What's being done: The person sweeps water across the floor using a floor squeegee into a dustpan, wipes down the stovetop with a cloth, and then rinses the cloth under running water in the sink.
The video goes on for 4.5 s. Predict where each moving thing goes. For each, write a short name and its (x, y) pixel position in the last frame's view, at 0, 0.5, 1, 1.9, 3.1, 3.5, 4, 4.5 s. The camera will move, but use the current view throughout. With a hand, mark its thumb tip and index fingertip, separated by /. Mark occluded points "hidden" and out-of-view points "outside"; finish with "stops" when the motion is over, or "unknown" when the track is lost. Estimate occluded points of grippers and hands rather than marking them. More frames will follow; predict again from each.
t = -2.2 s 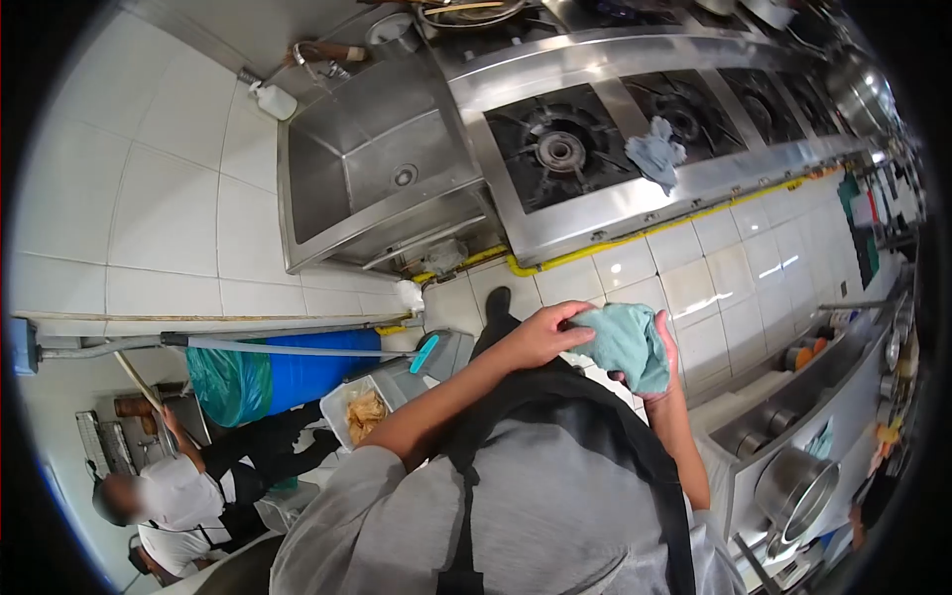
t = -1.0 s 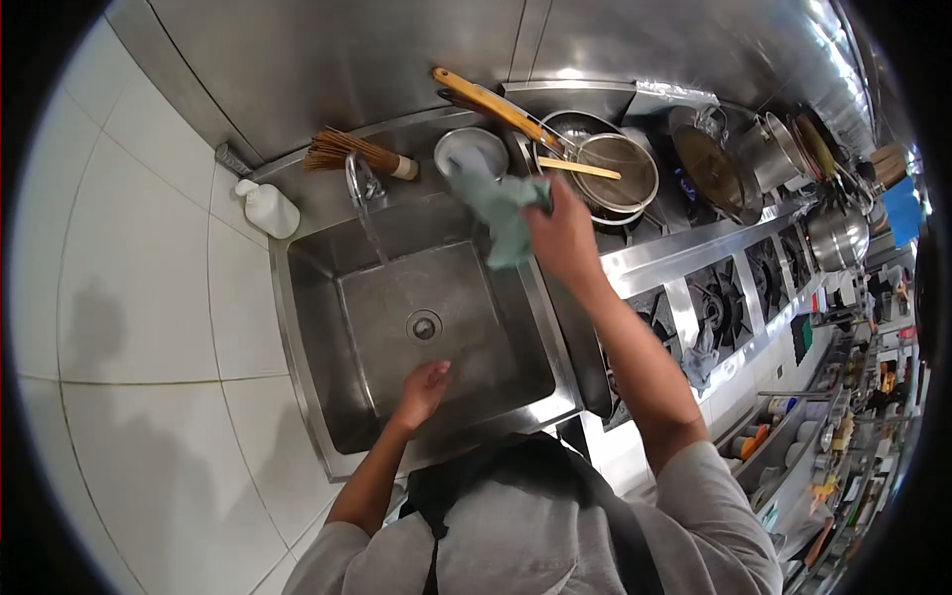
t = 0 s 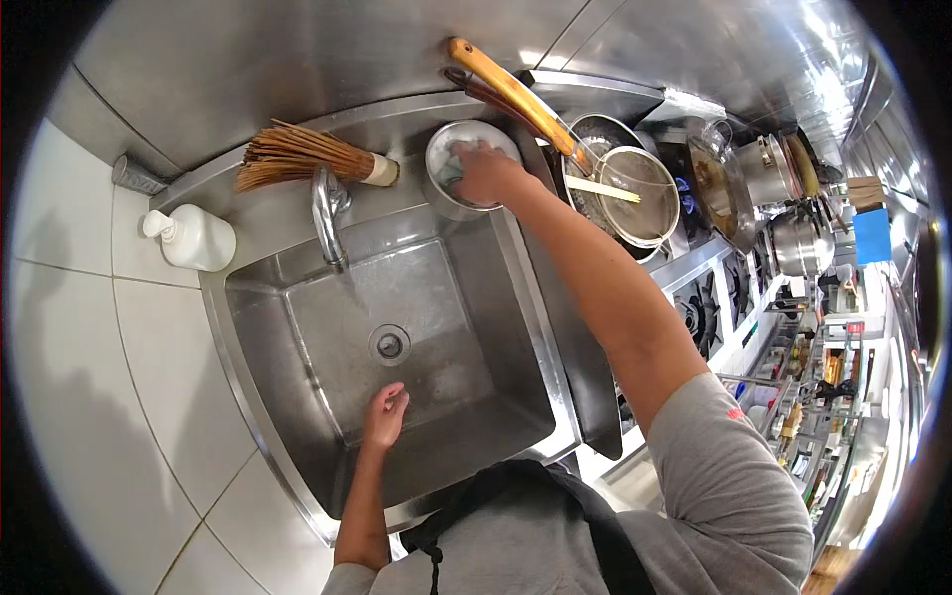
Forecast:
green cleaning cloth: (457, 167) (459, 169) (472, 180) (372, 314) (344, 325) (381, 310) (385, 317) (380, 295)
left hand: (405, 395)/(399, 385) (338, 283)/(309, 260) (336, 234)/(327, 212) (355, 324)/(351, 298) (260, 339)/(255, 319) (335, 303)/(360, 278) (361, 282)/(375, 279) (351, 345)/(347, 337)
right hand: (463, 185)/(460, 151) (471, 159)/(467, 138) (491, 151)/(487, 109) (361, 291)/(358, 290) (453, 261)/(446, 255) (337, 345)/(347, 342) (366, 304)/(385, 294) (385, 268)/(389, 277)

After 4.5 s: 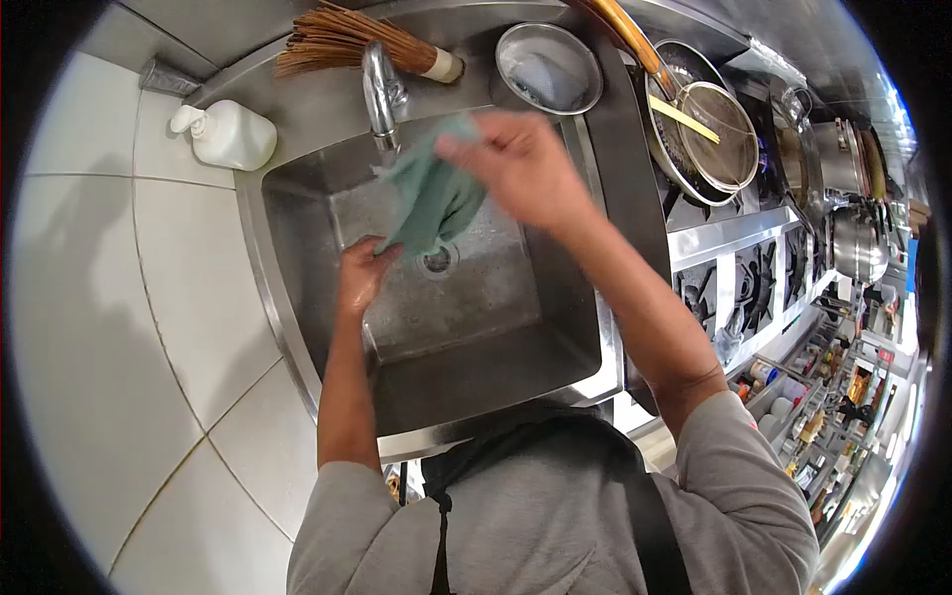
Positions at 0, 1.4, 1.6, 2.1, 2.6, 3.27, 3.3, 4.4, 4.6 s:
green cleaning cloth: (433, 193) (420, 214) (397, 198) (462, 224) (450, 224) (435, 223) (429, 220) (421, 211) (431, 205)
left hand: (396, 251)/(392, 242) (413, 193)/(412, 189) (429, 233)/(423, 226) (378, 247)/(380, 232) (399, 199)/(421, 192) (404, 172)/(417, 169) (401, 169)/(409, 165) (382, 233)/(392, 225) (371, 193)/(394, 182)
right hand: (444, 148)/(448, 163) (414, 191)/(431, 185) (392, 194)/(412, 194) (487, 199)/(495, 185) (403, 229)/(419, 217) (400, 172)/(400, 190) (400, 177)/(397, 200) (441, 137)/(454, 141) (364, 235)/(385, 229)

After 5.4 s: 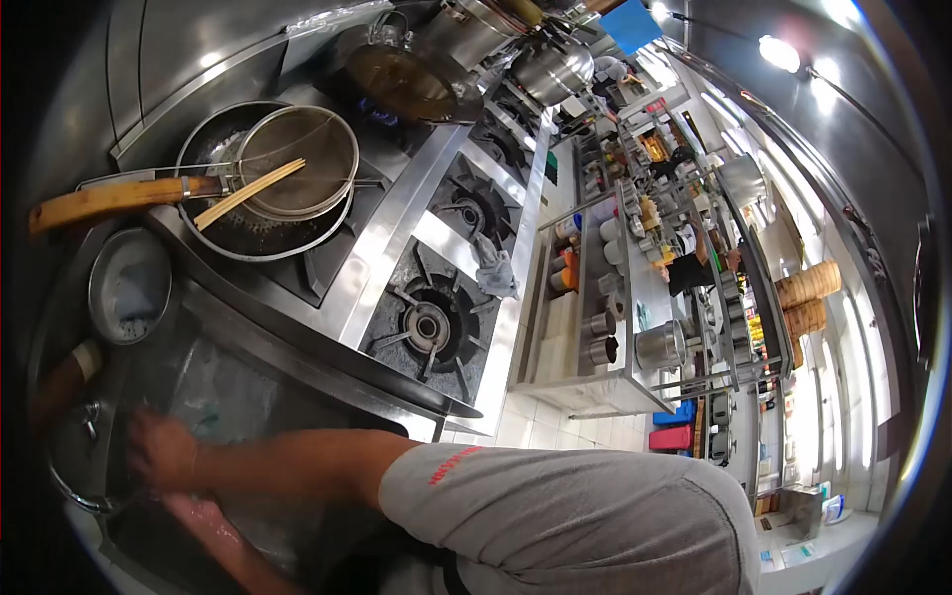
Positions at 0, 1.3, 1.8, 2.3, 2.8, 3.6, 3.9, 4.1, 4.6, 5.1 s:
green cleaning cloth: (204, 427) (146, 451) (160, 466) (172, 479) (184, 490) (193, 483) (197, 481) (177, 493) (158, 503) (196, 491)
left hand: (162, 468)/(166, 454) (181, 515)/(179, 506) (163, 475)/(169, 452) (156, 485)/(158, 450) (142, 485)/(145, 473) (160, 476)/(165, 459) (170, 476)/(178, 460) (156, 524)/(157, 516) (155, 591)/(146, 579) (153, 478)/(157, 461)
right hand: (144, 474)/(143, 456) (92, 428)/(98, 424) (162, 486)/(171, 474) (163, 496)/(166, 474) (213, 464)/(214, 458) (166, 474)/(179, 469) (169, 463)/(184, 460) (185, 454)/(182, 444) (174, 407)/(164, 398) (159, 487)/(161, 470)

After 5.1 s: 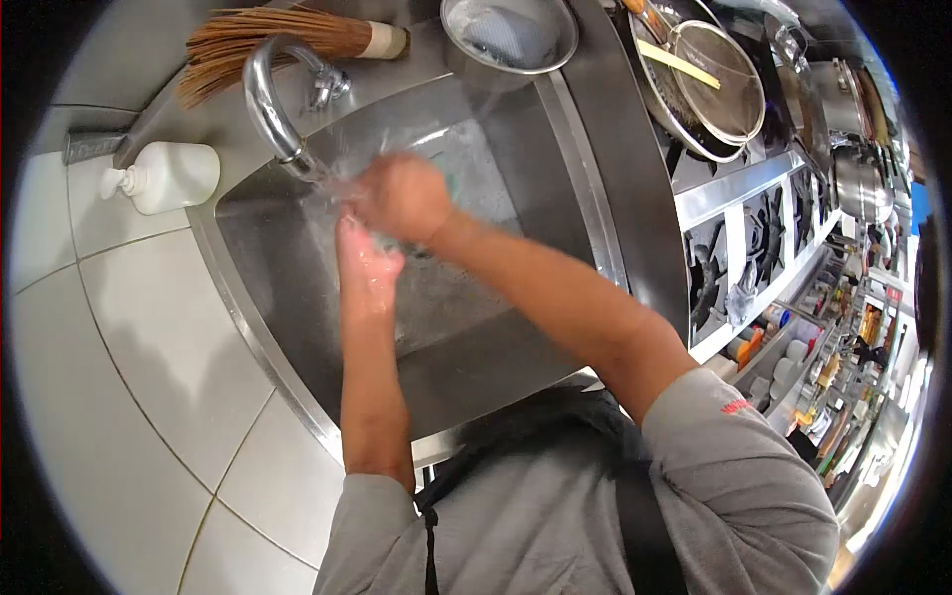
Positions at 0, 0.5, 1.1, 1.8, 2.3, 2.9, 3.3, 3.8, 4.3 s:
green cleaning cloth: (390, 238) (398, 189) (325, 216) (374, 211) (381, 216) (402, 194) (379, 195) (350, 197) (373, 212)
left hand: (348, 192)/(368, 181) (344, 193)/(374, 176) (261, 208)/(285, 188) (352, 202)/(370, 184) (297, 248)/(299, 243) (326, 188)/(355, 172) (343, 189)/(376, 175) (298, 167)/(320, 162) (337, 206)/(359, 190)
right hand: (354, 204)/(368, 192) (333, 245)/(350, 231) (410, 209)/(410, 186) (346, 238)/(369, 231) (444, 186)/(439, 171) (331, 262)/(344, 246) (330, 206)/(357, 201) (370, 245)/(375, 229) (352, 273)/(351, 241)

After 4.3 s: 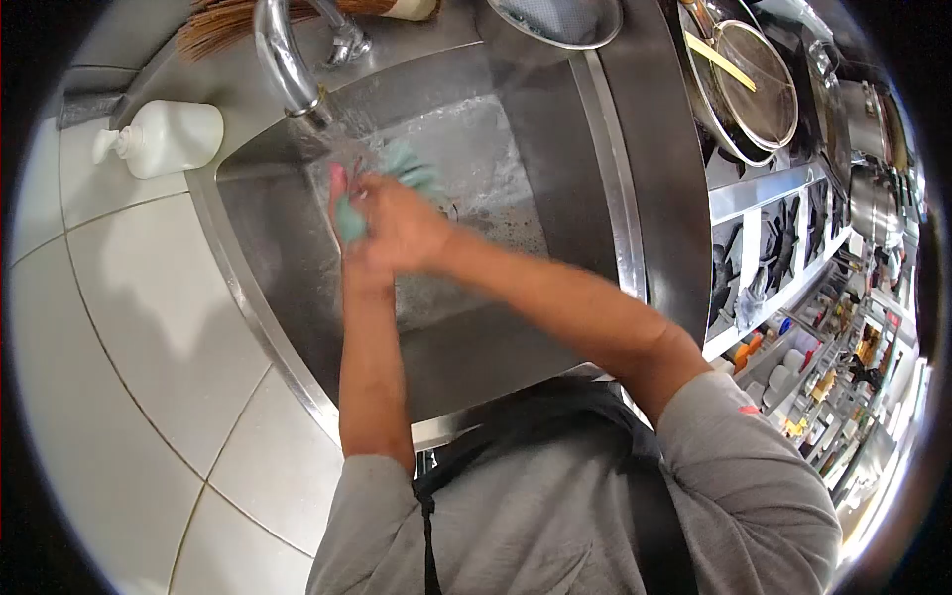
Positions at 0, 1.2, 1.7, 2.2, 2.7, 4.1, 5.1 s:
green cleaning cloth: (387, 181) (410, 159) (397, 178) (344, 207) (394, 155) (341, 171) (405, 177)
left hand: (349, 173)/(373, 158) (434, 147)/(414, 148) (365, 182)/(361, 169) (251, 223)/(223, 205) (318, 161)/(348, 137) (265, 188)/(289, 163) (431, 183)/(420, 158)
right hand: (360, 246)/(362, 212) (419, 162)/(393, 173) (418, 185)/(432, 186) (436, 166)/(448, 150) (337, 209)/(348, 194) (419, 151)/(418, 130) (421, 162)/(395, 175)

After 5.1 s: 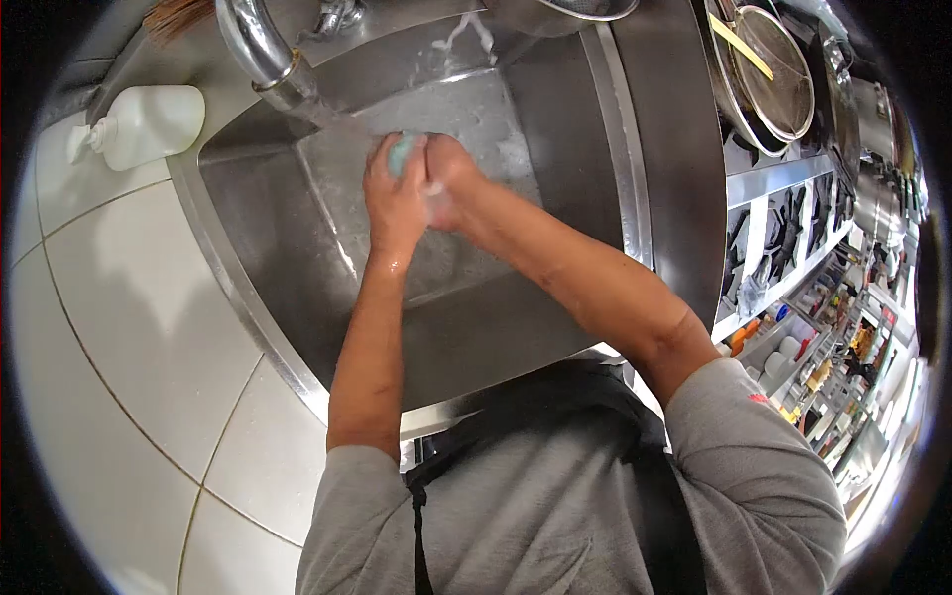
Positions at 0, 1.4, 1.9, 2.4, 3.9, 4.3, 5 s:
green cleaning cloth: (400, 153) (399, 160) (390, 162) (381, 164) (444, 202) (426, 148) (419, 167)
left hand: (429, 159)/(417, 133) (414, 134)/(387, 129) (371, 135)/(388, 130) (349, 147)/(387, 144) (425, 187)/(434, 169) (464, 177)/(420, 144) (410, 181)/(408, 154)
right hand: (417, 137)/(389, 151) (411, 132)/(392, 156) (381, 139)/(387, 149) (349, 240)/(354, 218) (420, 163)/(444, 139) (404, 155)/(419, 134) (444, 180)/(445, 161)

